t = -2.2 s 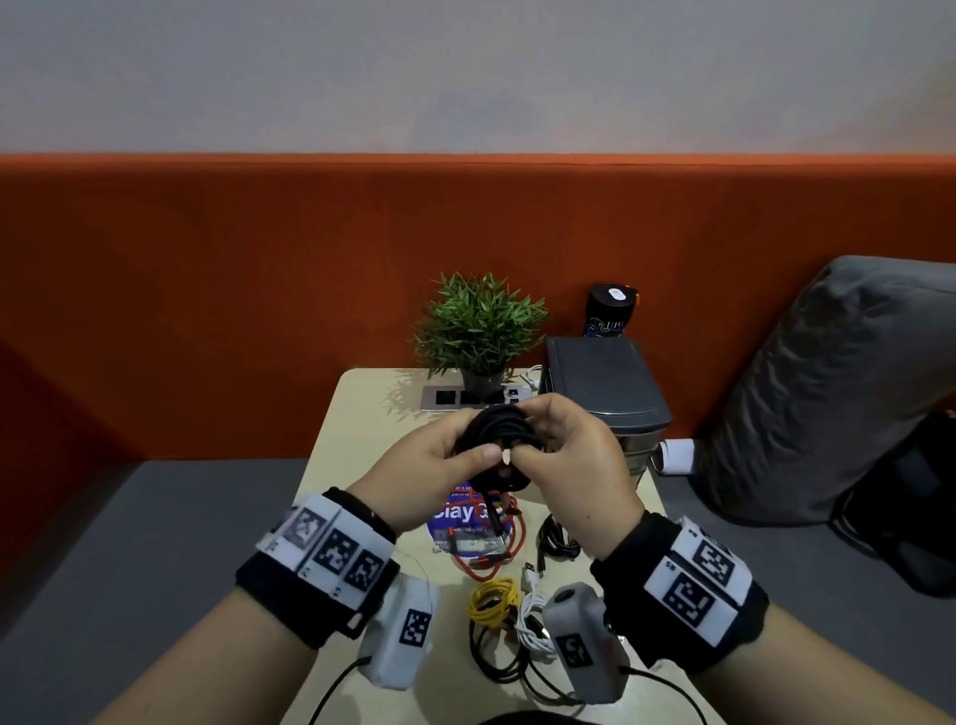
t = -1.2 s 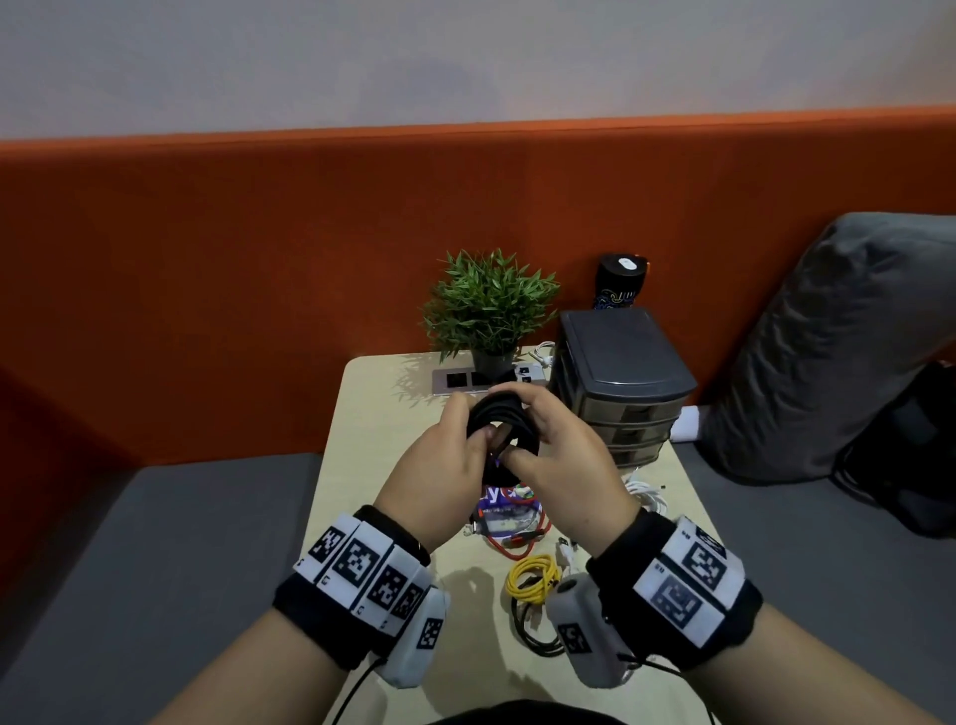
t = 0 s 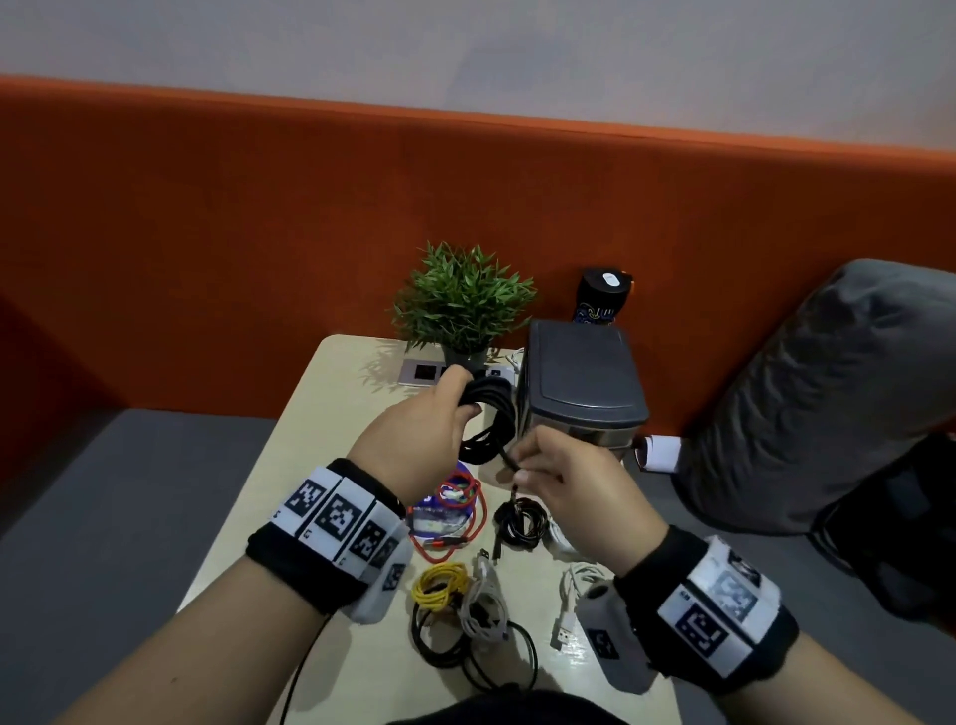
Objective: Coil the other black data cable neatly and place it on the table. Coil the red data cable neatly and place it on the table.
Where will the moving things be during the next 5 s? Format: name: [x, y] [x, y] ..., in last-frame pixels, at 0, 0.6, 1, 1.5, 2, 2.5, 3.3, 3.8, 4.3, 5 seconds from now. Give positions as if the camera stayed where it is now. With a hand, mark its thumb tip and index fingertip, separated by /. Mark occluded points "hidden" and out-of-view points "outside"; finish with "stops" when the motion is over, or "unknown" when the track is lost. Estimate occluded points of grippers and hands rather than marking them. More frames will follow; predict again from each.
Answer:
thick black data cable: [487, 417] [498, 383] [507, 391] [508, 404] [511, 433] [504, 459] [470, 509] [509, 508] [490, 501] [491, 502]
red data cable: [447, 516] [447, 516] [447, 516] [447, 516] [447, 516] [447, 516] [447, 516] [444, 507] [402, 501] [432, 453]
left hand: [476, 402]/[472, 392] [473, 387]/[478, 357] [473, 402]/[481, 375] [489, 394]/[511, 385] [487, 408]/[511, 413] [490, 418]/[506, 452] [449, 533]/[464, 499] [441, 511]/[453, 494] [370, 519]/[393, 481] [408, 453]/[412, 465]
right hand: [514, 471]/[511, 466] [498, 416]/[519, 381] [499, 425]/[498, 385] [495, 437]/[502, 440] [504, 460]/[486, 448] [489, 508]/[498, 497] [475, 519]/[478, 508] [512, 491]/[520, 514] [497, 487]/[512, 479] [453, 460]/[443, 471]

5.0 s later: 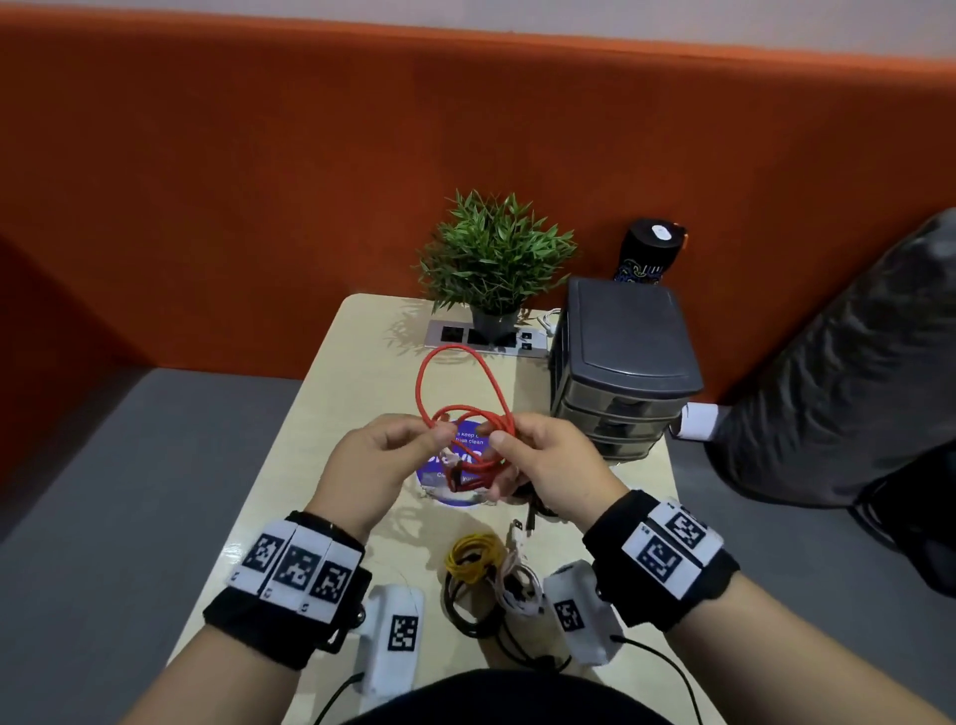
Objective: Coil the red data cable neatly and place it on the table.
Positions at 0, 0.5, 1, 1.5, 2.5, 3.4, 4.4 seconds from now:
red data cable: [466, 423] [580, 447] [629, 454] hidden [713, 480] hidden hidden
left hand: [444, 425]/[447, 438] [380, 383]/[402, 420] [411, 404]/[449, 403] [537, 443]/[538, 467] [502, 387]/[558, 345] [560, 374]/[609, 357] [529, 380]/[571, 321]
right hand: [491, 432]/[482, 444] [657, 434]/[628, 421] [620, 481]/[584, 450] [583, 429]/[584, 447] [511, 492]/[491, 475] [529, 435]/[520, 463] [501, 507]/[490, 493]

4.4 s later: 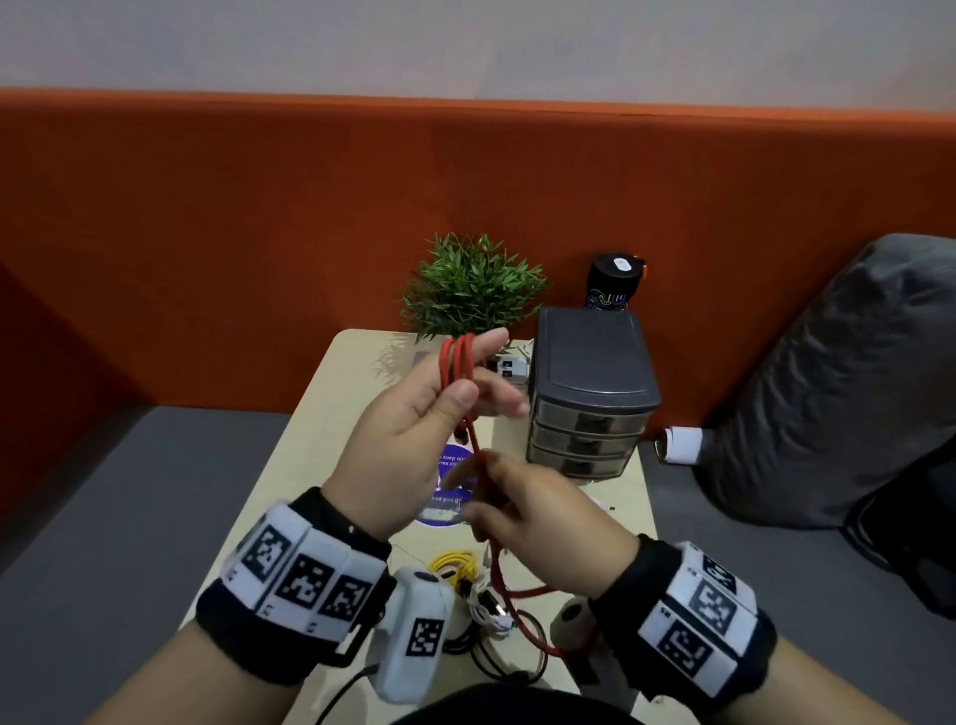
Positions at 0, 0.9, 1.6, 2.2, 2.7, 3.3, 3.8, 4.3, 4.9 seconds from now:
red data cable: [459, 381] [470, 426] [476, 413] [457, 411] [492, 426] [482, 428] [500, 444] [494, 441] [500, 449]
left hand: [465, 383]/[501, 334] [446, 416]/[422, 433] [417, 394]/[397, 420] [424, 407]/[423, 448] [482, 392]/[489, 420] [516, 443]/[489, 474] [484, 403]/[482, 460] [484, 410]/[496, 457] [493, 416]/[488, 444]
right hand: [455, 505]/[443, 491] [551, 451]/[532, 449] [598, 398]/[588, 351] [554, 411]/[546, 349] [482, 419]/[458, 366] [503, 459]/[504, 459] [535, 451]/[484, 379] [507, 428]/[490, 419] [484, 470]/[498, 425]

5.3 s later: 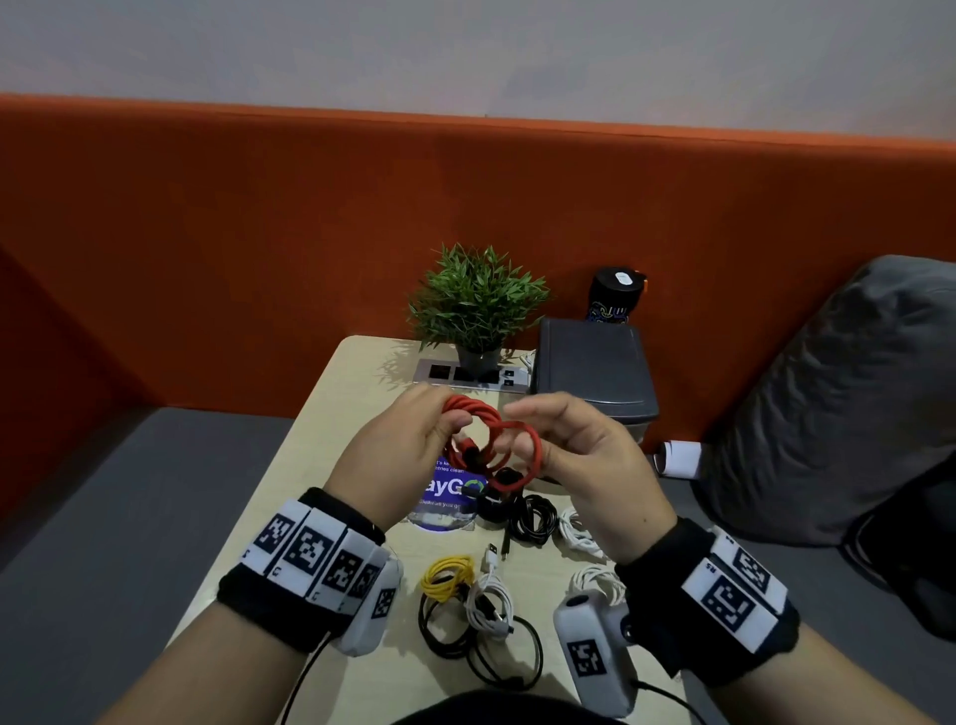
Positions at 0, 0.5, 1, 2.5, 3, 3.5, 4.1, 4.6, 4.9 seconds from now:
red data cable: [490, 442] [465, 420] [502, 414] [523, 439] [534, 423] [510, 399] [514, 397] [530, 420] [512, 418]
left hand: [465, 408]/[465, 418] [444, 386]/[454, 417] [484, 386]/[498, 401] [516, 421]/[510, 430] [523, 415]/[527, 423] [485, 384]/[509, 386] [471, 378]/[497, 402] [493, 390]/[502, 425] [485, 388]/[485, 413]
right hand: [515, 441]/[507, 419] [517, 471]/[510, 470] [511, 438]/[503, 381] [528, 462]/[504, 374] [498, 446]/[529, 456] [511, 408]/[494, 398] [520, 422]/[525, 423] [513, 404]/[509, 440] [492, 411]/[482, 418]

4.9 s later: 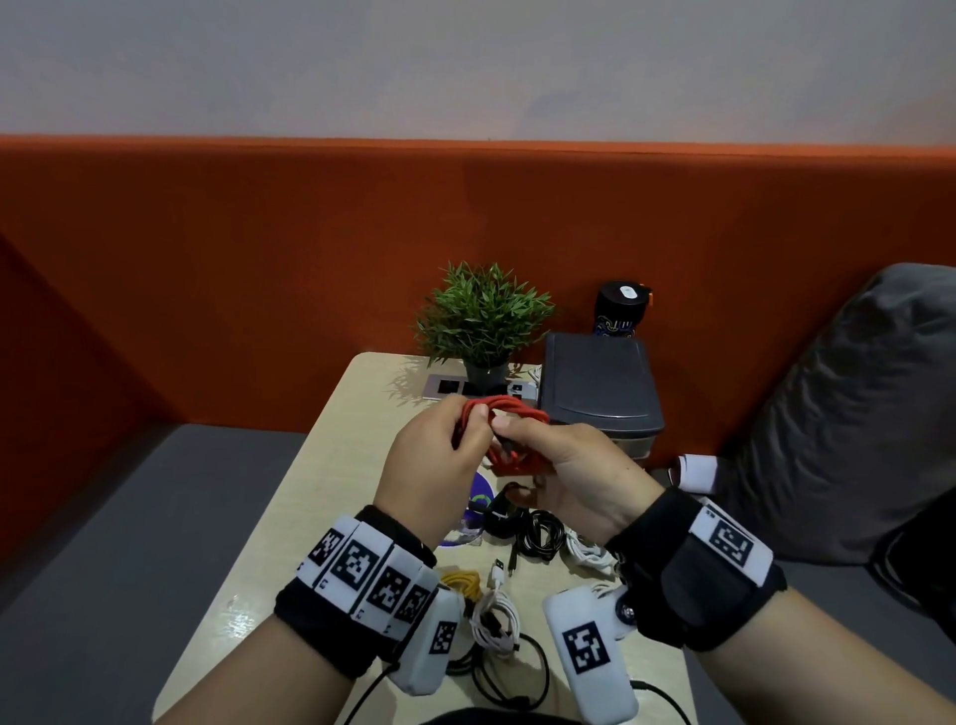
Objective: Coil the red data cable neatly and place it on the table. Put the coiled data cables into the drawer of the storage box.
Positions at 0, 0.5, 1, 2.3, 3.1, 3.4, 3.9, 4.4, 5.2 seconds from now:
red data cable: [509, 433] [489, 435] [493, 449] [483, 467] [461, 432] [476, 434] [477, 449] [471, 454] [488, 479]
left hand: [483, 404]/[483, 429] [473, 395]/[484, 422] [473, 411]/[493, 426] [479, 524]/[486, 402] [454, 418]/[413, 394] [480, 430]/[440, 388] [481, 458]/[448, 402] [476, 457]/[455, 405] [487, 465]/[489, 428]
right hand: [488, 427]/[481, 434] [487, 489]/[485, 468] [478, 472]/[490, 462] [479, 487]/[469, 472] [493, 471]/[483, 448] [497, 468]/[487, 454] [516, 480]/[498, 459] [503, 482]/[502, 468] [483, 499]/[502, 492]

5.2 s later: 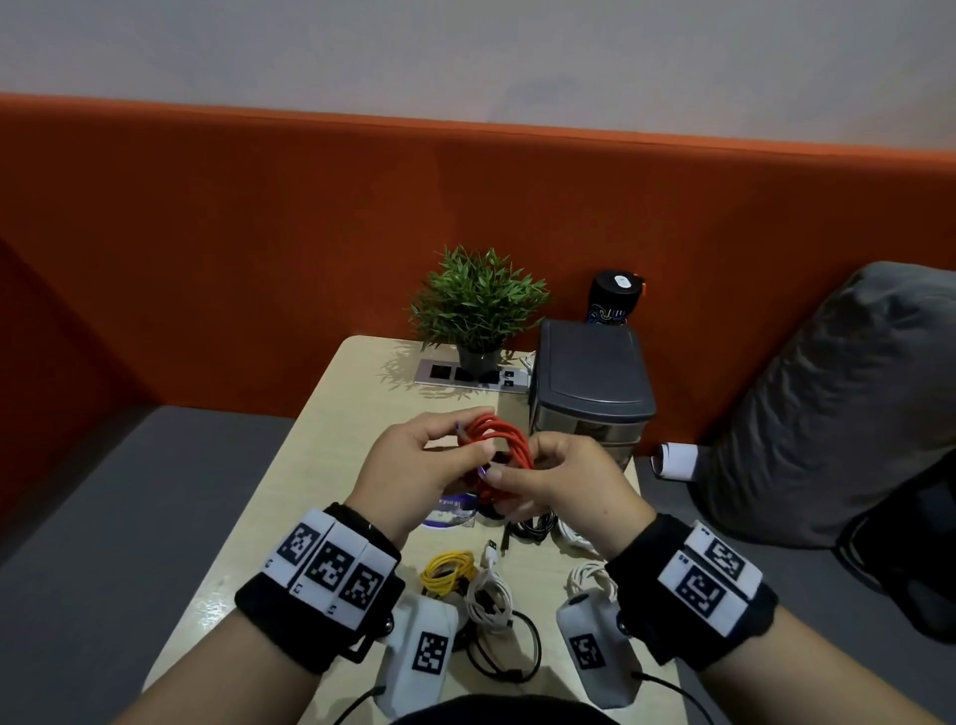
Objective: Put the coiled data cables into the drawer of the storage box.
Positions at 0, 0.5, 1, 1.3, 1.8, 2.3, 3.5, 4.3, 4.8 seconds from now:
red data cable: [497, 454] [435, 530] [430, 519] [471, 479] [613, 461] [631, 446] stops
translucent storage box drawer: [592, 429] [588, 427] [592, 441] [590, 468] [609, 495] [617, 482] stops
yellow data cable: [448, 571] [448, 571] [448, 571] [448, 571] [448, 571] [448, 571] [596, 458] [624, 500] [617, 494]
left hand: [491, 443]/[493, 408] [420, 521]/[422, 495] [422, 510]/[418, 489] [462, 476]/[455, 460] [605, 442]/[586, 432] [505, 469]/[524, 468] [593, 487]/[618, 478] [617, 499]/[635, 499] [620, 483]/[639, 451]
right hand: [487, 477]/[503, 471] [608, 474]/[595, 421] [592, 512]/[590, 470] [592, 553]/[590, 534] [613, 582]/[608, 590] [624, 554]/[622, 552] stops

